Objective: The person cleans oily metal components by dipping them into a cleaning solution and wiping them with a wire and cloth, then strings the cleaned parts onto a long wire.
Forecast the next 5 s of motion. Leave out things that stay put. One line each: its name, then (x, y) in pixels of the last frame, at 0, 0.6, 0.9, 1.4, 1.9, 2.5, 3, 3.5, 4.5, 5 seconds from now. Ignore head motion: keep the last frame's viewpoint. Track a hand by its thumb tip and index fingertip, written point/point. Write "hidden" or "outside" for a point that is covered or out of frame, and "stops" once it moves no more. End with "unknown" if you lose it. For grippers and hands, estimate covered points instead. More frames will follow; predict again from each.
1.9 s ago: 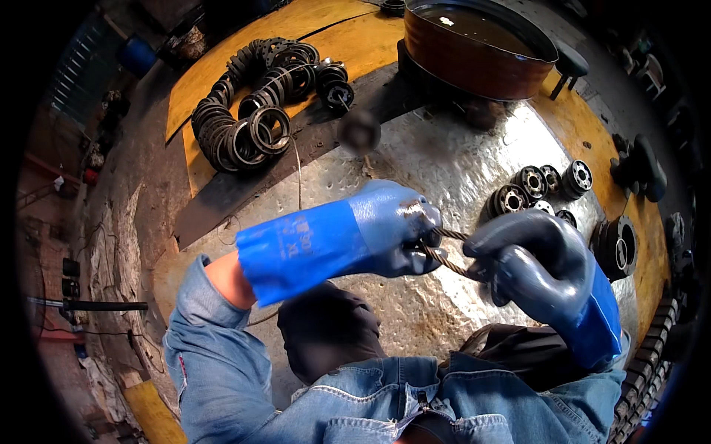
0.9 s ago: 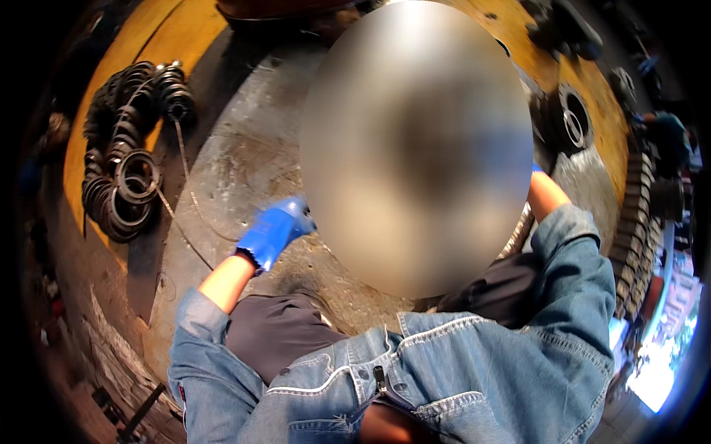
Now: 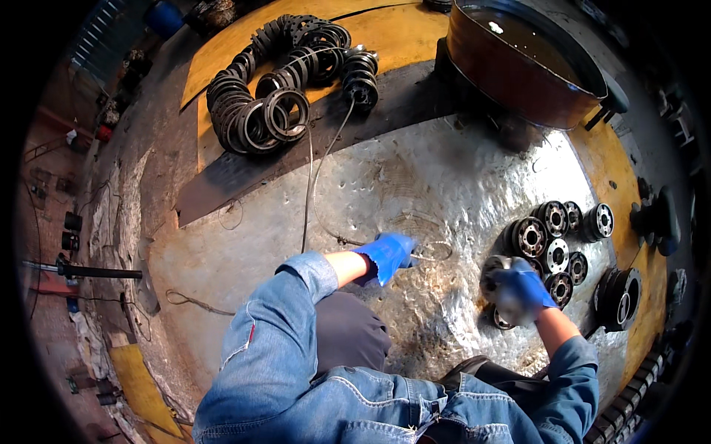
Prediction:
steel wire rope with looped end: (347, 241) (338, 247) (348, 251) (356, 254) (425, 288) (498, 311) (395, 261) (385, 257) (342, 251) (428, 306)
round metal hub with holes: (497, 277) (431, 262) (433, 266) (426, 281) (392, 230) (363, 104) stops
round metal hub with holes: (503, 316) (503, 316) (503, 316) (503, 316) hidden hidden (505, 308) (495, 299) (410, 266) (402, 292)
left hand: (412, 265)/(410, 251) (398, 270)/(396, 260) (402, 274)/(402, 266) (399, 281)/(403, 273) (421, 308)/(445, 281) (464, 305)/(469, 294) (393, 269)/(384, 261) (385, 264)/(376, 254) (390, 276)/(386, 266) (384, 270)/(391, 257)
right hand: (501, 269)/(501, 271) (443, 240)/(439, 247) (447, 250)/(434, 257) (439, 269)/(430, 280) (435, 327)/(439, 326) (571, 307)/(533, 294) (488, 311)/(510, 306) (484, 292)/(496, 296) (421, 249)/(431, 247) (436, 313)/(441, 312)

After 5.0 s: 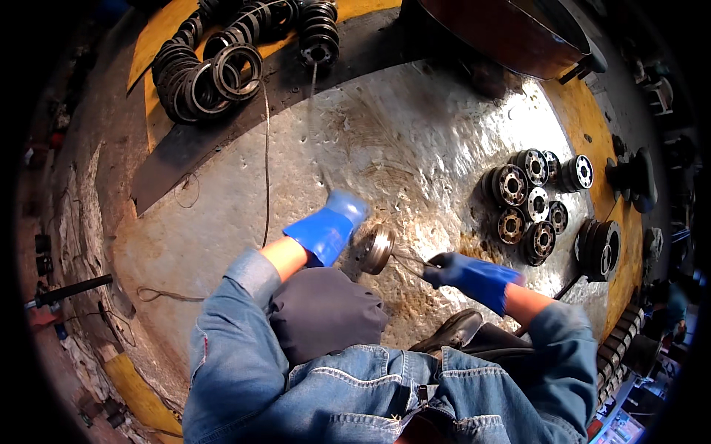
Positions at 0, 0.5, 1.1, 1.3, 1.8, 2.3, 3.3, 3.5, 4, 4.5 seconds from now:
steel wire rope with looped end: (409, 262) (454, 291) (436, 236) (402, 209) (361, 201) (285, 209) (398, 252) (416, 263) (480, 286) (377, 216)
round metal hub with holes: (377, 249) (350, 112) (310, 60) (310, 60) (310, 60) (310, 60) (310, 60) (310, 60) hidden hidden
round metal hub with holes: (509, 184) (509, 184) (509, 184) (501, 181) (483, 181) (378, 203) (366, 220) (359, 164) (309, 71) (309, 71)
left hand: (355, 229)/(361, 213) (416, 288)/(412, 265) (420, 259)/(410, 240) (400, 229)/(382, 221) (366, 218)/(347, 215) (351, 217)/(337, 208) (373, 233)/(391, 203) (403, 275)/(421, 251) (422, 277)/(423, 266) (374, 225)/(357, 212)
right hand: (419, 269)/(422, 266) (519, 336)/(491, 313) (497, 219)/(499, 203) (491, 201)/(502, 177) (475, 198)/(493, 182) (378, 192)/(382, 194) (436, 274)/(422, 262) (468, 308)/(439, 297) (585, 266)/(530, 235) (491, 226)/(499, 224)

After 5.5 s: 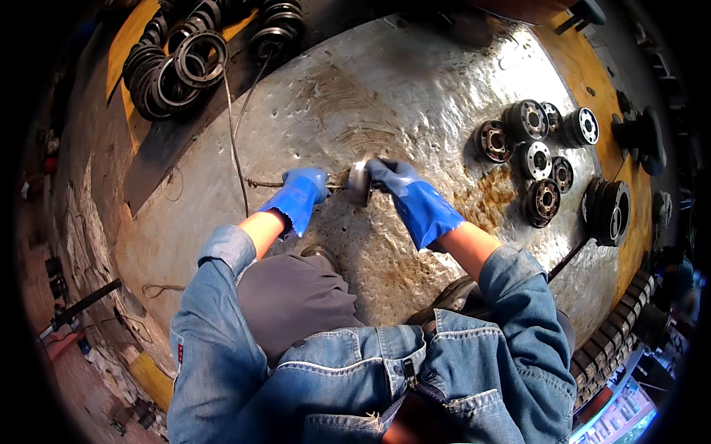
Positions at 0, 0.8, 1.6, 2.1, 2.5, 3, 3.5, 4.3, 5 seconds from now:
steel wire rope with looped end: (267, 184) (413, 190) (452, 313) (383, 184) (358, 184) (276, 196) (296, 194) (457, 317) (381, 202)
rusty round metal hub: (359, 183) (374, 189) (278, 46) (278, 46) (278, 46) (278, 46) (278, 46) hidden hidden
round metal hub with holes: (494, 141) (494, 141) (494, 141) (494, 137) (491, 140) (368, 187) (372, 192) (288, 63) (288, 63)
left hand: (331, 191)/(321, 182) (351, 189)/(351, 166) (410, 308)/(422, 282) (380, 199)/(367, 188) (355, 197)/(343, 186) (337, 200)/(335, 187) (351, 204)/(351, 195) (408, 301)/(411, 277) (379, 218)/(363, 206)
right hand: (376, 160)/(379, 161) (437, 184)/(436, 178) (526, 359)/(491, 336) (488, 155)/(496, 134) (481, 148)/(497, 137) (374, 166)/(380, 171) (383, 181)/(384, 180) (523, 381)/(489, 358) (551, 205)/(564, 192)

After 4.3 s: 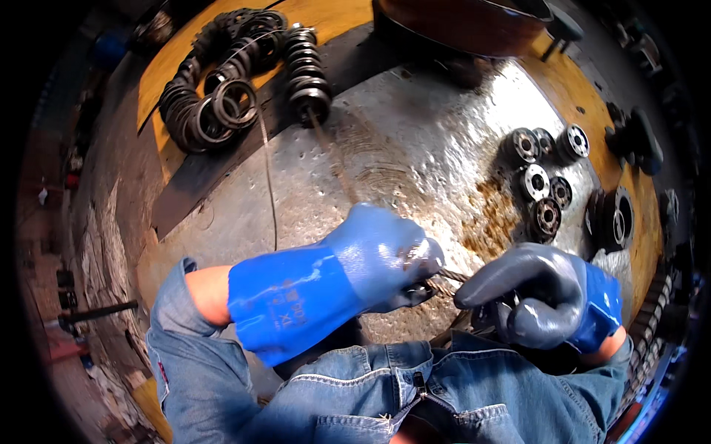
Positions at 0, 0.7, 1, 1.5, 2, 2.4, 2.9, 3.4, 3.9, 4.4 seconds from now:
steel wire rope with looped end: (447, 282) (390, 235) (385, 228) (381, 224) (301, 234) (407, 230) (398, 265) (416, 228) (385, 233) (376, 230)
round metal hub with holes: (544, 218) (540, 215) (543, 212) (474, 218) (378, 229) (380, 241) (334, 165) (299, 134) stops
round metal hub with holes: hidden hidden hidden (534, 219) (534, 219) (534, 219) (534, 219) (534, 221) (534, 223) (488, 226)
left hand: (410, 290)/(410, 269) (388, 249)/(373, 241) (387, 239)/(372, 232) (378, 237)/(367, 229) (352, 243)/(351, 237) (352, 232)/(354, 214) (391, 282)/(382, 264) (418, 240)/(401, 233) (381, 245)/(374, 239) (372, 243)/(364, 238)
right hand: (508, 308)/(471, 292) (547, 218)/(558, 203) (532, 216)/(544, 201) (470, 208)/(471, 210) (393, 190)/(395, 195) (427, 209)/(424, 210) (428, 269)/(403, 260) (503, 146)/(488, 135) (520, 230)/(534, 217) (482, 215)/(486, 215)

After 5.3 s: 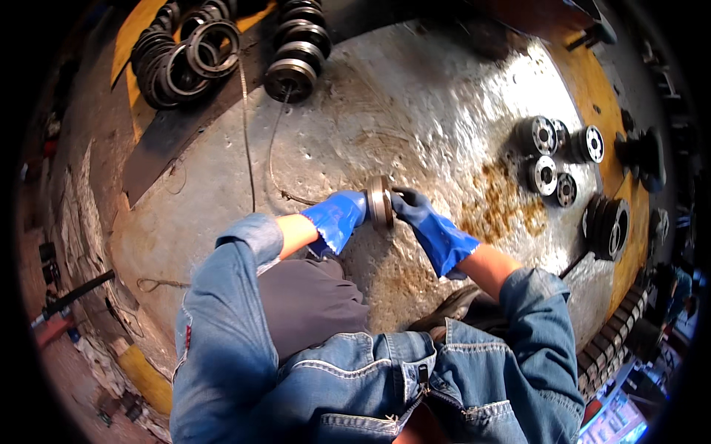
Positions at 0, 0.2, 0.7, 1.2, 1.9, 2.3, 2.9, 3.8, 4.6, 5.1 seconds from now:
steel wire rope with looped end: (298, 200) (400, 212) (440, 290) (460, 237) (296, 195) (291, 193) (307, 202) (454, 303) (389, 232) (381, 244)
round metal hub with holes: (380, 203) (370, 207) (334, 105) (325, 90) (325, 90) (325, 90) (325, 90) hidden hidden hidden
round metal hub with holes: (539, 135) (539, 135) (539, 135) (539, 135) (513, 144) (405, 193) (398, 205) (314, 113) stops
left hand: (363, 214)/(361, 206) (345, 211)/(351, 194) (393, 273)/(398, 255) (449, 243)/(441, 224) (377, 228)/(359, 217) (363, 216)/(351, 205) (385, 224)/(382, 216) (409, 301)/(408, 275) (392, 246)/(373, 240) (372, 254)/(361, 246)
right hand: (386, 196)/(387, 185) (414, 198)/(413, 200) (506, 365)/(481, 328) (521, 190)/(494, 182) (502, 157)/(515, 143) (394, 190)/(403, 192) (412, 187)/(402, 192) (520, 332)/(502, 325) (542, 164)/(543, 157) (542, 174)/(544, 163)

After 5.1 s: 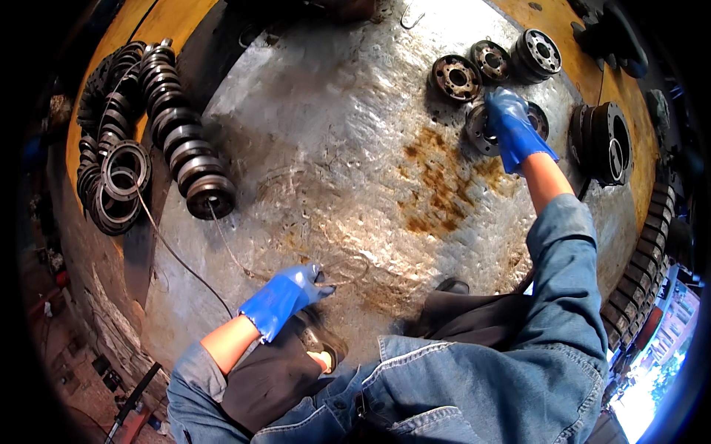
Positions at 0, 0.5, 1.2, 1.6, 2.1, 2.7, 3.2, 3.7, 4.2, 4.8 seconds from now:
steel wire rope with looped end: (336, 275) (316, 241) (246, 268) (252, 268) (302, 340) (306, 320) (213, 301) (348, 260) (299, 256) (322, 232)
silver-faced round metal hub: (488, 127) (471, 175) (329, 221) (334, 238) (248, 247) (224, 205) stops
dark round metal hub: (535, 121) (535, 121) (535, 121) (535, 121) (535, 121) (535, 121) (532, 121) (520, 122) (378, 211) (392, 205)
left hand: (328, 290)/(318, 284) (320, 261)/(307, 250) (308, 258)/(301, 247) (309, 263)/(305, 253) (317, 333)/(327, 312) (311, 296)/(312, 268) (221, 310)/(228, 314) (342, 267)/(340, 263) (361, 243)/(349, 229) (369, 207)/(368, 211)
right hand: (496, 118)/(495, 104) (463, 176)/(475, 166) (310, 208)/(319, 209) (328, 239)/(336, 237) (306, 405)/(301, 373) (295, 357)/(267, 286) (524, 130)/(536, 113) (504, 127)/(511, 115) (375, 199)/(377, 195) (397, 197)/(390, 183)

